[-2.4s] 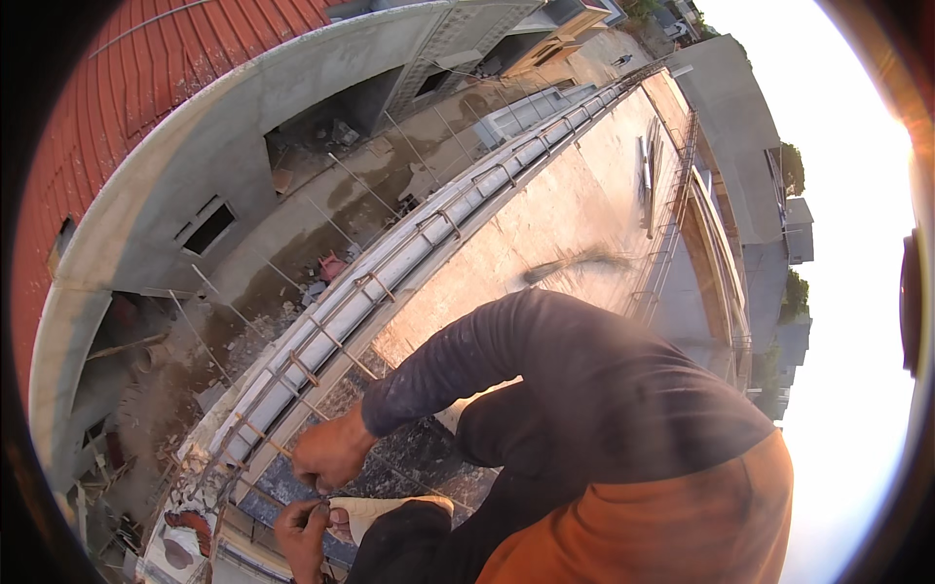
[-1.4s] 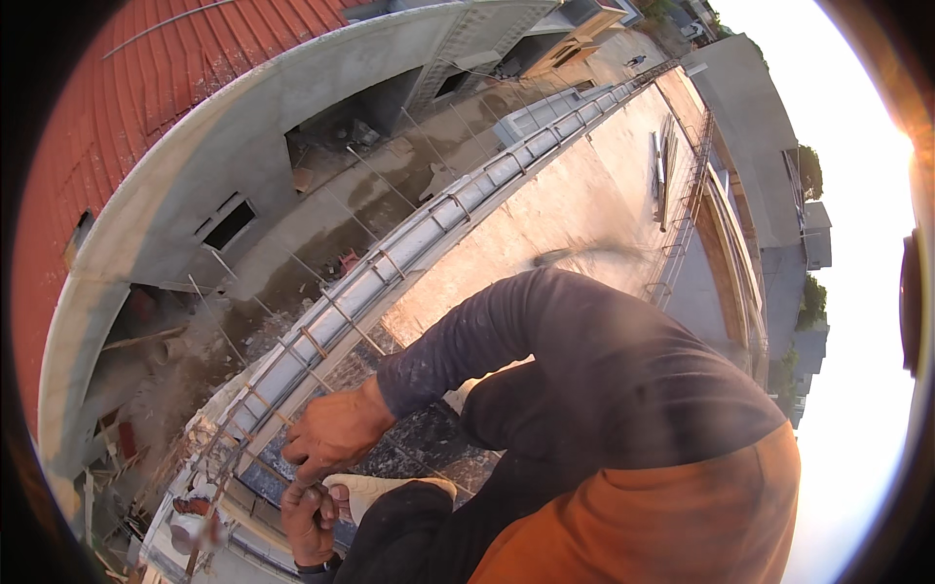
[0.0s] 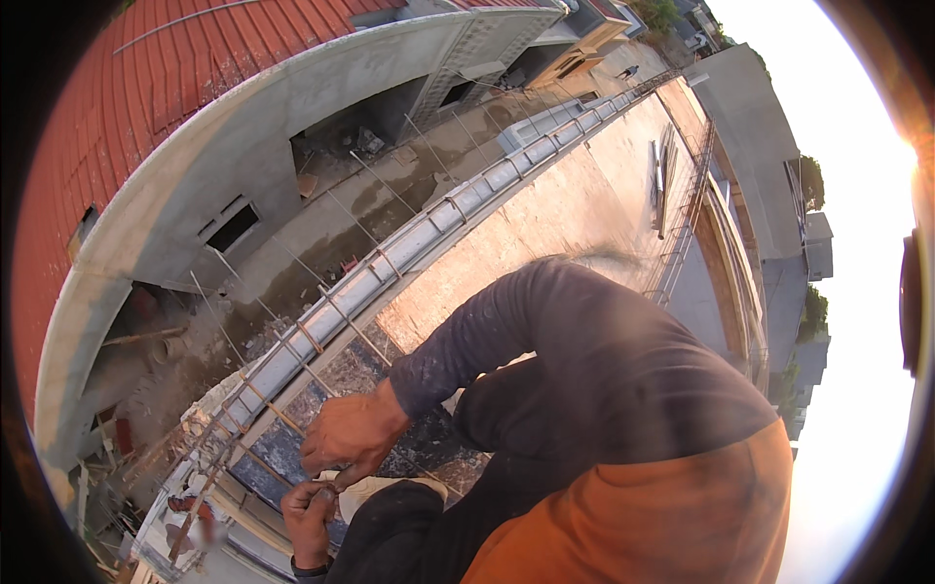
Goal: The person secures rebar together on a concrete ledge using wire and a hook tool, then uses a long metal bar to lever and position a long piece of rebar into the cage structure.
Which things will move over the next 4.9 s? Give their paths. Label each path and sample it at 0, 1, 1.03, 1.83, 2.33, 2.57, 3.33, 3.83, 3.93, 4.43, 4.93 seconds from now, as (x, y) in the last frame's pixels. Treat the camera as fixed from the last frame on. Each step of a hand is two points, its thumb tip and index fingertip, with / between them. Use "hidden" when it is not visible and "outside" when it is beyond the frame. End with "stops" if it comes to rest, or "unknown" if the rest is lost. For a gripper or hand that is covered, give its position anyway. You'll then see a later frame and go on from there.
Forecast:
thin tie wire: (327, 485) (340, 468) (341, 464) (357, 458) (368, 445) (365, 438) (298, 441) outside (369, 554) (401, 537) (367, 531)
left hand: (325, 491)/(331, 490) (349, 476)/(359, 473) (348, 475)/(358, 472) (361, 469)/(366, 463) (370, 458)/(363, 449) (366, 452)/(357, 444) (273, 488)/(265, 474) outside outside (413, 552)/(402, 546) (400, 560)/(384, 551)
right hand: (339, 480)/(334, 465) (346, 471)/(345, 451) (349, 468)/(344, 448) (368, 462)/(371, 452) (373, 442)/(385, 440) (370, 437)/(379, 435) (349, 395)/(346, 399) (376, 452)/(366, 454) (375, 484)/(360, 484) (408, 528)/(397, 516) (379, 511)/(375, 505)

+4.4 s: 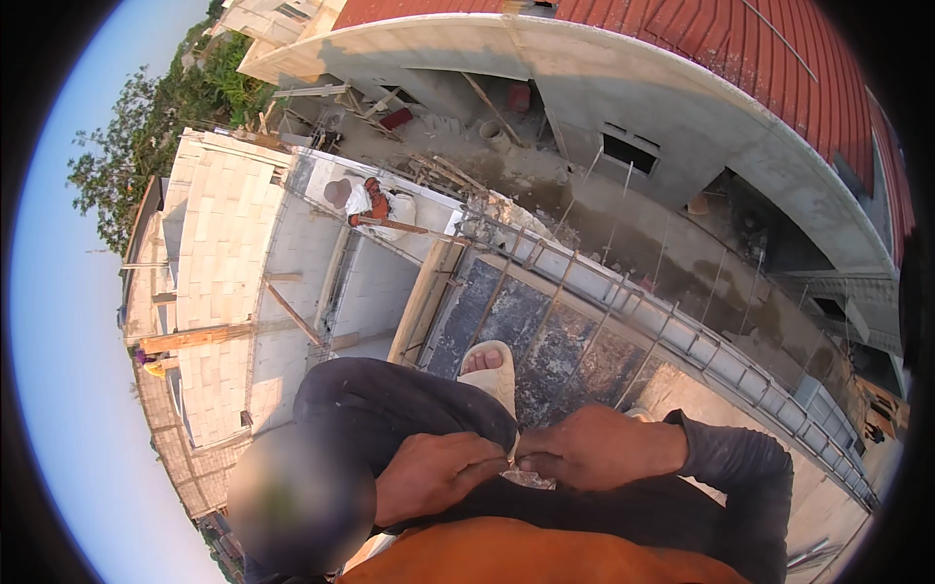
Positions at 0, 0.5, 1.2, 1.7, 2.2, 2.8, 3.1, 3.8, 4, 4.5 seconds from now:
thin tie wire: (513, 458) (508, 426) (545, 484) (574, 512) (590, 514) (604, 478) (605, 444) (585, 475) (472, 474) (499, 313)
left hand: (497, 470)/(498, 458) (481, 458)/(487, 442) (486, 468)/(493, 453) (492, 496)/(502, 481) (484, 487)/(501, 465) (466, 448)/(477, 433) (458, 441)/(469, 425) (345, 427)/(368, 400) (226, 392)/(233, 359) (411, 307)/(422, 290)
right hand: (531, 467)/(534, 451) (538, 437)/(537, 429) (615, 512)/(594, 508) (655, 524)/(640, 528) (677, 539)/(666, 530) (726, 518)/(723, 512) (729, 453)/(739, 456) (720, 499)/(738, 493) (684, 520)/(705, 501) (596, 361)/(588, 287)

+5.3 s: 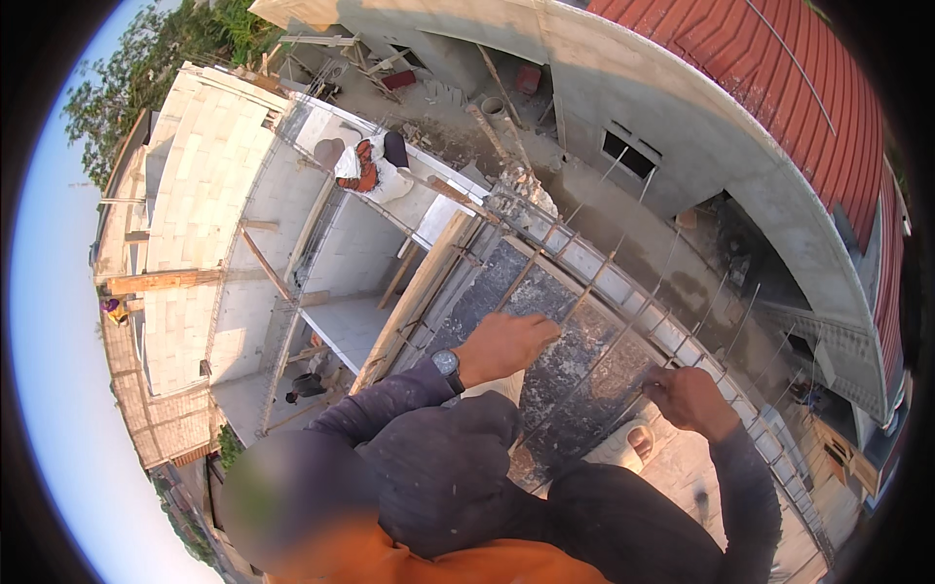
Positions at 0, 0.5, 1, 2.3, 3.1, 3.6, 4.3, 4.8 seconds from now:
thin tie wire: (602, 361) (601, 374) (588, 372) (573, 282) (551, 333) (537, 355) (547, 327) (574, 325)
left hand: (546, 347)/(553, 335) (547, 339)/(555, 327) (531, 334)/(545, 319) (474, 299)/(479, 286) (444, 304)/(454, 290) (443, 315)/(449, 304) (436, 321)/(441, 311) (452, 312)/(460, 304)
right hand: (647, 392)/(653, 390) (647, 417)/(645, 411) (650, 422)/(650, 418) (686, 295)/(683, 302) (664, 385)/(665, 391) (644, 400)/(648, 401) (659, 361)/(652, 365) (687, 350)/(683, 358)

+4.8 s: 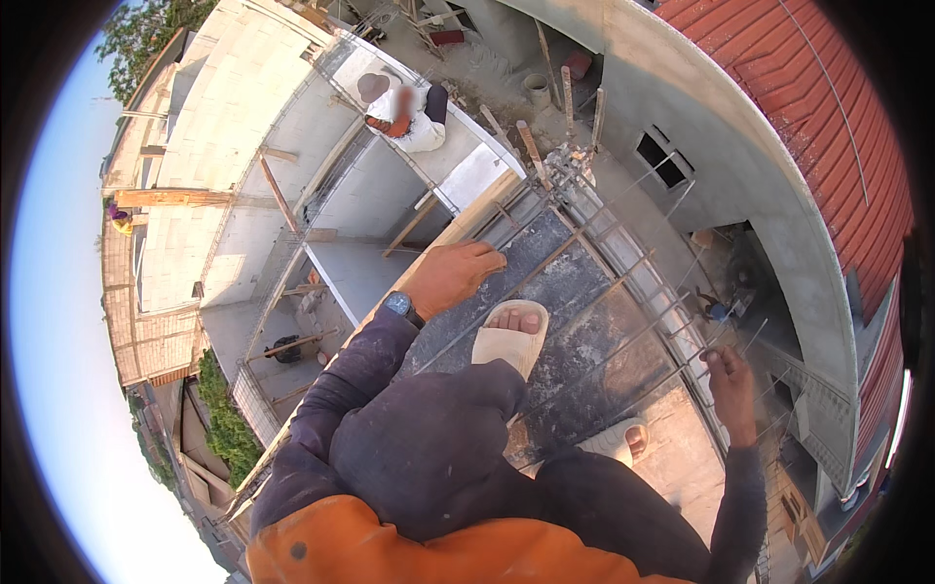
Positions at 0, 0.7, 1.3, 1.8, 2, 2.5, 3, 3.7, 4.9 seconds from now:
thin tie wire: (609, 310) (607, 299) (610, 332) (585, 315) (602, 322) (604, 339) (612, 337) (624, 343) (602, 364)
left hand: (489, 268)/(499, 261) (496, 273)/(501, 266) (517, 296)/(521, 291) (546, 317)/(555, 304) (553, 318)/(564, 306) (553, 311)/(569, 298) (549, 310)/(569, 294) (554, 314)/(565, 304) (552, 304)/(559, 297)
right hand: (706, 361)/(699, 368) (710, 349)/(710, 340) (693, 408)/(695, 379) (615, 340)/(610, 330) (629, 341)/(631, 340) (638, 375)/(639, 372) (652, 373)/(651, 378) (674, 390)/(675, 383) (627, 442)/(625, 436)

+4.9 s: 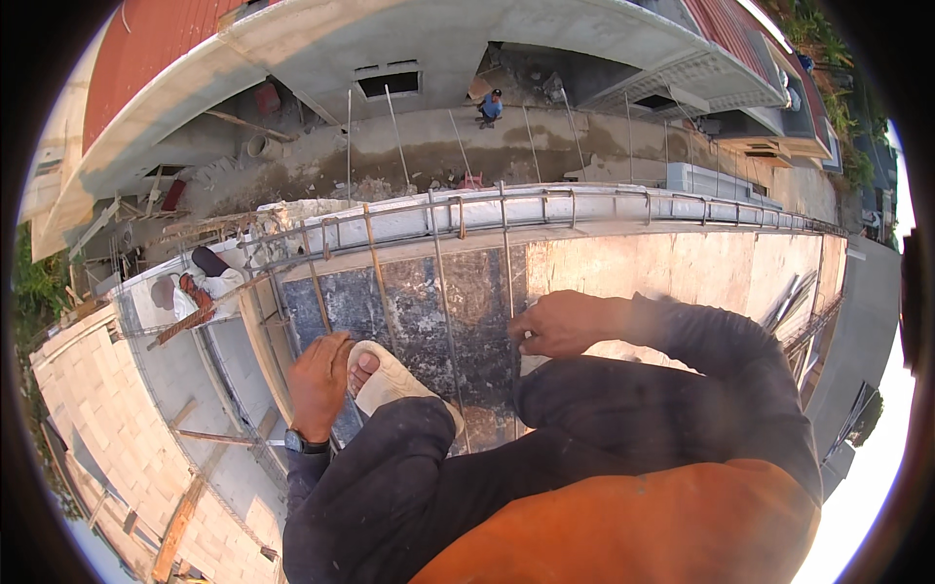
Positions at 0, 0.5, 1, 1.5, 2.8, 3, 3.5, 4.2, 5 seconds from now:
thin tie wire: (431, 334) (423, 314) (424, 349) (442, 312) (434, 288) (430, 355) (411, 354) (414, 278) (386, 306)
left hand: (349, 349)/(347, 338) (340, 360)/(343, 349) (339, 355)/(334, 350) (341, 355)/(345, 346) (314, 342)/(310, 336) (303, 340)/(299, 336) (279, 339)/(281, 324) (278, 349)/(278, 334) (232, 344)/(227, 329)
right hand: (528, 350)/(526, 342) (506, 288)/(504, 292) (525, 343)/(525, 340) (539, 303)/(539, 296) (560, 260)/(559, 253) (560, 369)/(557, 377) (551, 367)/(541, 374) (558, 256)/(548, 268) (565, 284)/(568, 283)

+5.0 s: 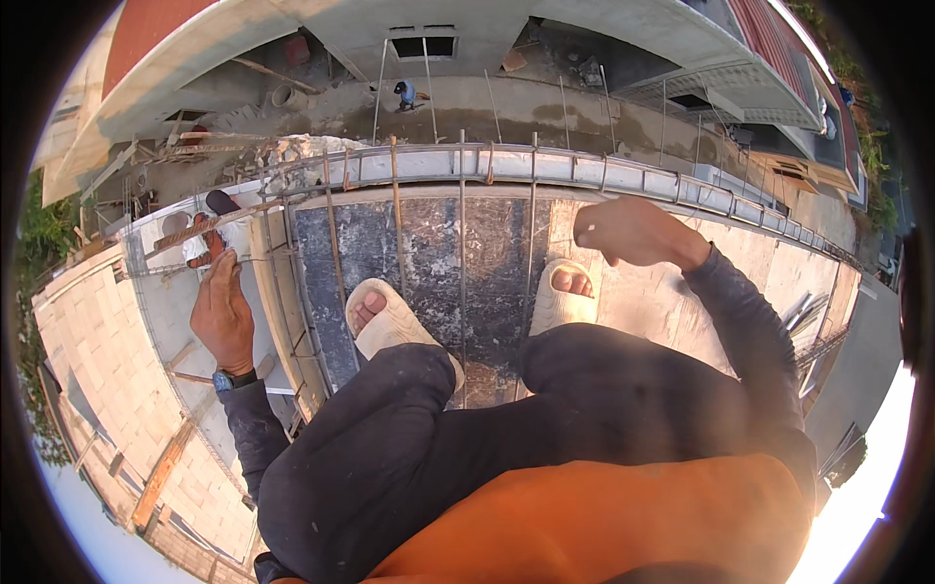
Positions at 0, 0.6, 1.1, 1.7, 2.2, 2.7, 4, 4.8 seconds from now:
thin tie wire: (402, 237) (421, 231) (414, 208) (463, 256) (410, 266) (425, 273) (402, 287) (416, 260)
left hand: (235, 269)/(231, 252) (276, 281)/(273, 268) (262, 292)/(263, 279) (238, 333)/(237, 302) (317, 293)/(321, 283) (397, 328)/(406, 328) (393, 307)/(397, 286) (408, 290)/(412, 289)
right hand: (590, 238)/(592, 239) (600, 210)/(610, 220) (599, 159)/(598, 177) (552, 240)/(557, 249) (527, 250)/(527, 266) (464, 181)/(436, 219) (434, 315)/(414, 317) (449, 267)/(438, 243)

